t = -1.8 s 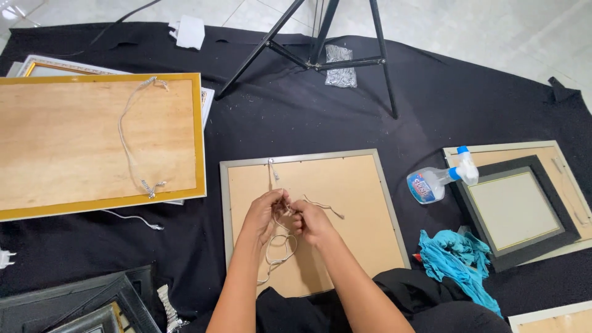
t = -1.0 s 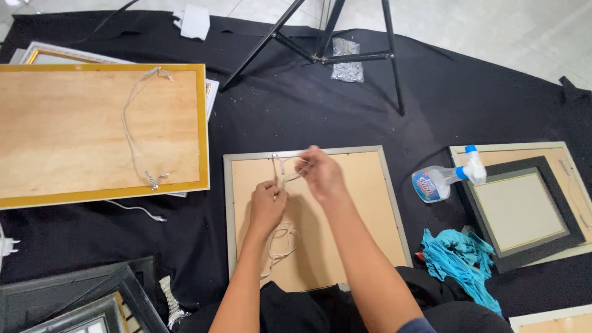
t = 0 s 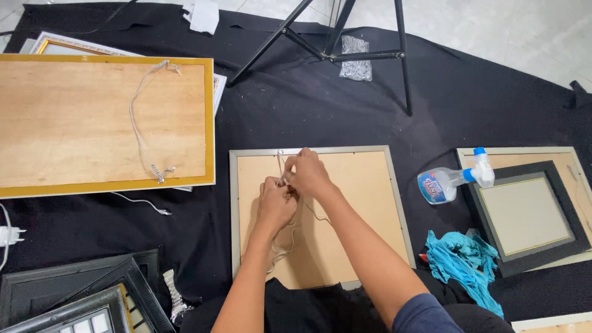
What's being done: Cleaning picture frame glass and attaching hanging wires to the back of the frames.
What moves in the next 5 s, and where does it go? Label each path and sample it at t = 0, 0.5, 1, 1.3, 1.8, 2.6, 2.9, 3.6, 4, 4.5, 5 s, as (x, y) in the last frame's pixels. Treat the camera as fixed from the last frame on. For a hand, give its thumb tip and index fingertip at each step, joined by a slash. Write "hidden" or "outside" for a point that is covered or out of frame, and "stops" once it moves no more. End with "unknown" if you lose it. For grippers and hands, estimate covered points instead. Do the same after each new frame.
white hanging cord: (292, 208) (288, 212) (292, 204) (293, 204) (287, 214) (290, 202) (287, 212) (293, 199) (282, 204) (291, 197) (284, 199)
left hand: (298, 196)/(295, 199) (291, 182)/(293, 186) (298, 192)/(297, 196) (295, 199)/(291, 202) (292, 182)/(293, 182) (298, 195)/(297, 196) (290, 184)/(294, 187) (296, 194)/(296, 193) (257, 178)/(257, 170) (260, 170)/(244, 164) (281, 182)/(281, 178)
right hand: (289, 173)/(287, 172) (323, 203)/(317, 207) (299, 175)/(301, 178) (290, 177)/(284, 175) (333, 190)/(330, 198) (296, 154)/(295, 160) (333, 170)/(334, 185) (296, 169)/(288, 178) (298, 170)/(295, 172) (301, 179)/(301, 180) (295, 189)/(291, 188)

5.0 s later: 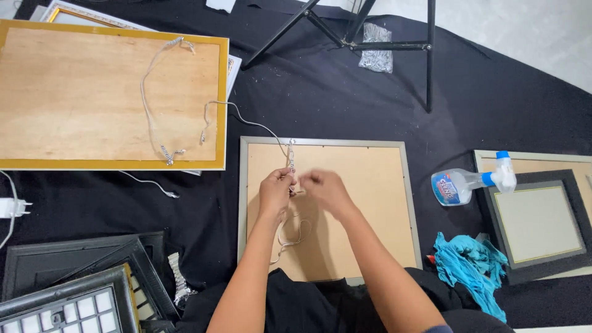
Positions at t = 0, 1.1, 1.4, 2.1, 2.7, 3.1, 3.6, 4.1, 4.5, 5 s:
white hanging cord: (292, 192) (298, 195) (299, 194) (303, 190) (294, 192) (288, 189) (290, 191) (297, 198) (302, 192) (304, 189)
left hand: (291, 175)/(291, 171) (311, 198)/(315, 197) (308, 205)/(310, 206) (274, 164)/(279, 166) (295, 172)/(291, 174) (285, 173)/(289, 169) (287, 178)/(291, 172) (290, 176)/(297, 171) (302, 173)/(310, 167) (310, 198)/(311, 206)
right hand: (305, 183)/(300, 181) (308, 163)/(294, 177) (304, 165)/(300, 172) (316, 184)/(310, 187) (302, 197)/(295, 199) (297, 201)/(294, 200) (293, 162)/(295, 152) (380, 156)/(375, 157) (344, 180)/(339, 165) (295, 160)/(296, 153)

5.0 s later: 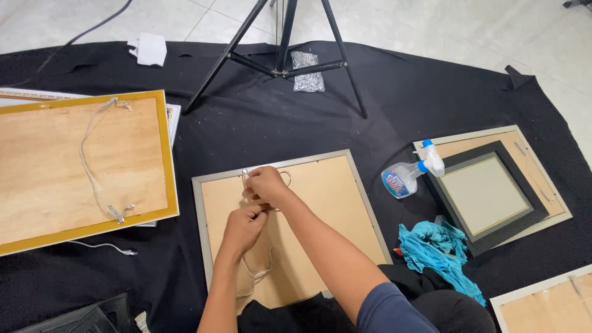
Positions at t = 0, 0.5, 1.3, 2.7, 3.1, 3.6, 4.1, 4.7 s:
white hanging cord: (261, 209) (256, 220) (243, 193) (251, 205) (257, 213) (266, 214) (267, 223) (292, 221)
left hand: (264, 216)/(267, 224) (241, 198)/(235, 188) (284, 212)/(286, 200) (248, 207)/(255, 206) (257, 206)/(262, 205) (265, 199)/(273, 201) (269, 199)/(275, 200) (299, 235)/(297, 242)
right hand: (247, 183)/(248, 176) (259, 193)/(257, 196) (247, 214)/(237, 220) (253, 170)/(249, 172) (278, 156)/(278, 156) (324, 224)/(321, 218) (309, 232)/(302, 228) (293, 215)/(289, 216)

